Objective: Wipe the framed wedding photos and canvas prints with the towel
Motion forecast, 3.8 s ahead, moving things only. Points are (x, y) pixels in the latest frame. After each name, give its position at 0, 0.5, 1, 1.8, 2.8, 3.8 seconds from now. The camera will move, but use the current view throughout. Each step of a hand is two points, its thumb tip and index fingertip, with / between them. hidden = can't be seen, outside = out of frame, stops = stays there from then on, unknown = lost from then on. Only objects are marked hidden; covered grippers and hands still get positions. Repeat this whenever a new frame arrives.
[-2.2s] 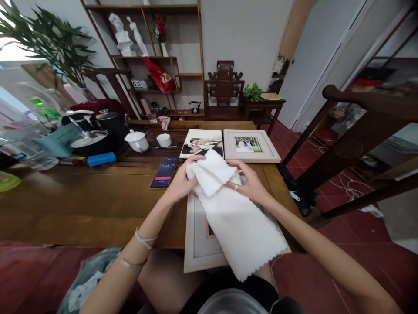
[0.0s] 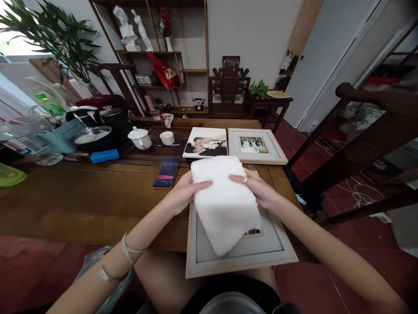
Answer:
white towel: (223, 202) (231, 216) (230, 198) (216, 198) (199, 193) (195, 186)
large framed wedding photo with golden backdrop: (236, 220) (236, 220) (236, 220) (236, 220) (235, 204) (234, 201)
left hand: (214, 180)/(213, 170) (211, 191)/(215, 186) (207, 177)/(198, 169) (214, 196)/(208, 174) (202, 213)/(210, 211) (199, 202)/(205, 196)
right hand: (229, 178)/(226, 172) (234, 185)/(226, 172) (238, 175)/(236, 168) (241, 179)/(237, 179) (266, 204)/(260, 186) (264, 200)/(249, 190)

